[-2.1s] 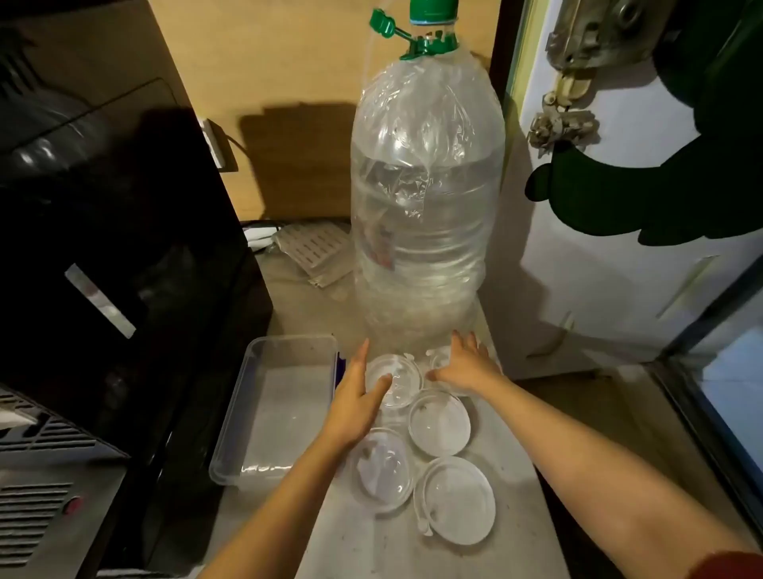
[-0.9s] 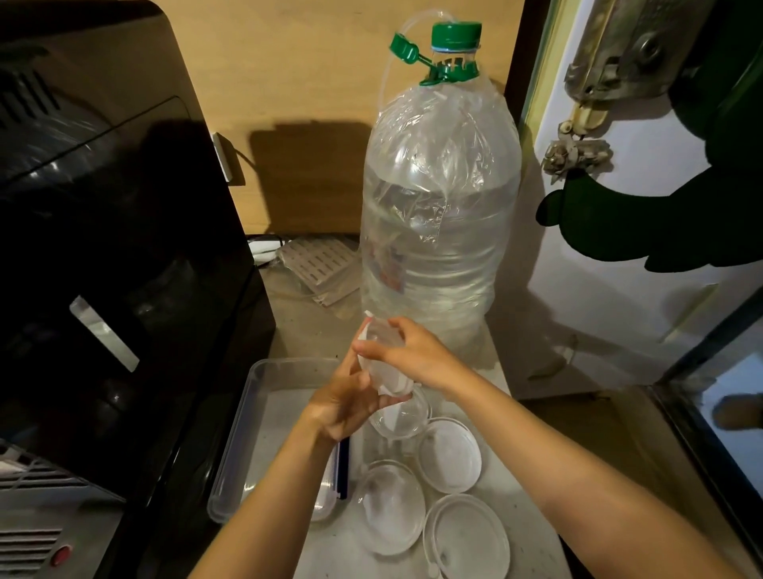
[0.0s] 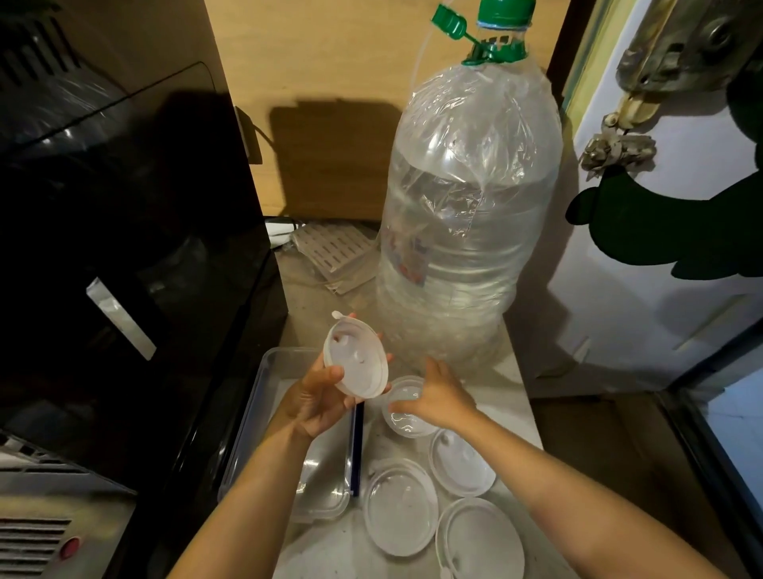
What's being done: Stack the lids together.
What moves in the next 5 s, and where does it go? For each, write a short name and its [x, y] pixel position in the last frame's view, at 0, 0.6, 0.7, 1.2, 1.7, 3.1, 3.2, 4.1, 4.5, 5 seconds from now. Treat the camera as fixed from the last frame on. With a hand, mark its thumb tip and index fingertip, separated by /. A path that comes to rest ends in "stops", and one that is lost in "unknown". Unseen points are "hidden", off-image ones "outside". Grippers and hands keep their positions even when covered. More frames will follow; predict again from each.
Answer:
round transparent plastic lid: [356, 357] [357, 362] [357, 363] [367, 358] [370, 358] [381, 405] [381, 413] [377, 421] [385, 410] [381, 421]
round transparent plastic lid: [410, 406] [407, 401] [409, 388] [409, 319] [378, 354] [385, 405] [385, 414] [381, 422] [390, 412] [386, 423]
round transparent plastic lid: [463, 461] [463, 461] [463, 461] [463, 461] [463, 461] [463, 461] [463, 461] [465, 386] [423, 384] [396, 417]
left hand: [348, 376]/[366, 318] [351, 379]/[369, 325] [351, 377]/[370, 325] [349, 363]/[379, 332] [347, 361]/[391, 331] [377, 415]/[404, 377] [378, 427]/[404, 386] [372, 435]/[397, 391] [384, 420]/[409, 376] [385, 437]/[410, 383]
right hand: [384, 409]/[420, 356] [383, 422]/[411, 363] [386, 409]/[414, 348] [392, 361]/[405, 259] [374, 406]/[362, 291] [440, 451]/[449, 362] [437, 477]/[450, 388] [446, 423]/[463, 344] [396, 427]/[415, 322] [363, 452]/[373, 351]

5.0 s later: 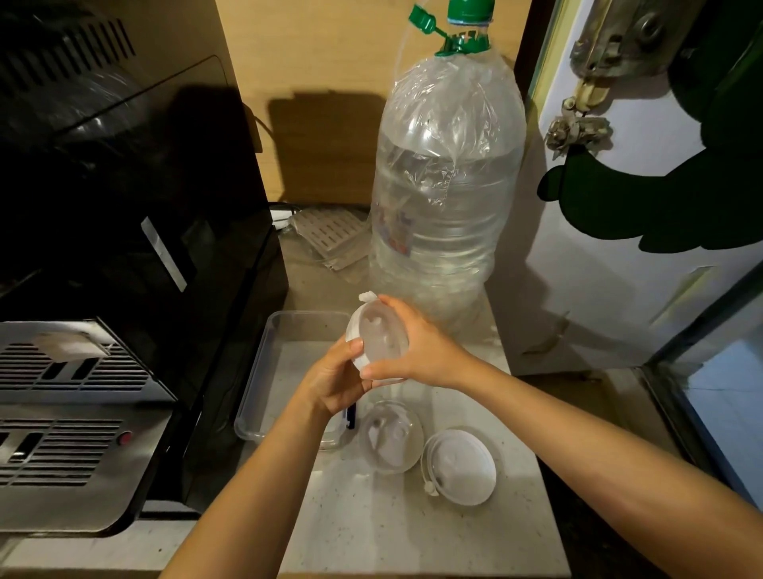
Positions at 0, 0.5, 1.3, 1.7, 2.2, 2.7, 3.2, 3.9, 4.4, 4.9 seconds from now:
round transparent plastic lid: [370, 345] [352, 364] [324, 384] [326, 377] [348, 360] [357, 351] [363, 368] [379, 409] [375, 395] [375, 342]
round transparent plastic lid: [373, 344] [356, 362] [328, 383] [330, 375] [352, 359] [361, 350] [367, 367] [383, 408] [378, 394] [378, 341]
round transparent plastic lid: [381, 338] [360, 361] [331, 382] [333, 375] [355, 358] [364, 349] [370, 366] [387, 408] [382, 394] [382, 340]
round transparent plastic lid: [390, 437] [390, 437] [385, 437] [403, 380] [379, 341] [371, 347] [377, 364] [391, 407] [386, 393] [386, 339]
round transparent plastic lid: [460, 467] [460, 467] [460, 467] [460, 467] [460, 467] [460, 467] [460, 467] [456, 469] [456, 437] [425, 329]
left hand: [372, 347]/[395, 322] [350, 369]/[373, 342] [321, 395]/[342, 355] [322, 386]/[343, 349] [348, 366]/[369, 335] [360, 357]/[380, 329] [369, 374]/[387, 343] [374, 423]/[395, 388] [370, 407]/[389, 374] [380, 351]/[398, 321]
right hand: [355, 369]/[362, 291] [364, 399]/[387, 311] [370, 474]/[385, 387] [384, 415]/[411, 328] [356, 380]/[390, 288] [347, 382]/[368, 301] [370, 399]/[388, 314] [461, 515]/[427, 419] [453, 480]/[437, 390] [401, 351]/[422, 281]

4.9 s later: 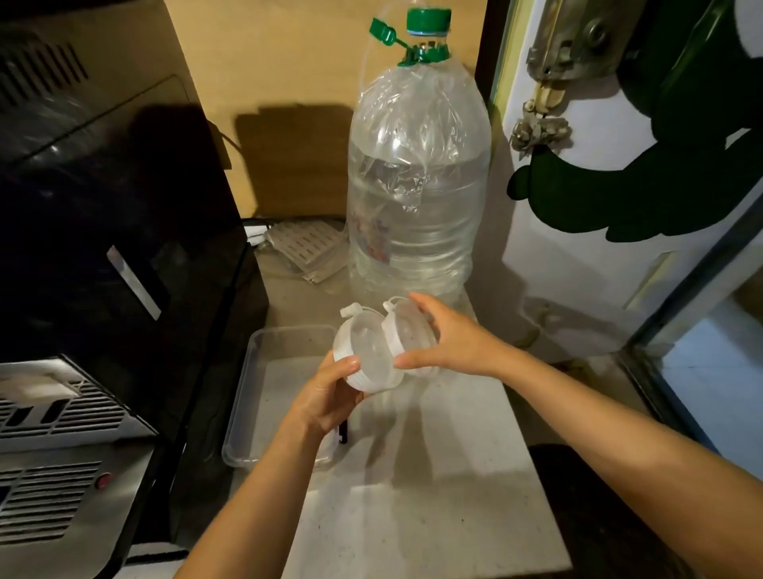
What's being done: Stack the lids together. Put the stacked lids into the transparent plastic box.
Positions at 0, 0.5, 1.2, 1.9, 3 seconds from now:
round transparent plastic lid: [361, 355] [351, 320] [329, 323] [282, 331] [301, 405]
round transparent plastic lid: [365, 353] [354, 319] [334, 323] [287, 330] [301, 403]
round transparent plastic lid: [368, 352] [359, 319] [339, 323] [292, 329] [300, 400]
round transparent plastic lid: [372, 351] [362, 319] [343, 322] [297, 328] [300, 398]
round transparent plastic lid: [410, 337] [368, 314] [347, 315] [298, 323] [298, 392]
left hand: [367, 364]/[383, 331] [366, 328]/[375, 302] [356, 332]/[345, 297] [323, 354]/[266, 297] [319, 427]/[288, 365]
right hand: [389, 361]/[404, 289] [344, 328]/[356, 278] [327, 322]/[339, 293] [292, 329]/[297, 289] [318, 387]/[310, 375]

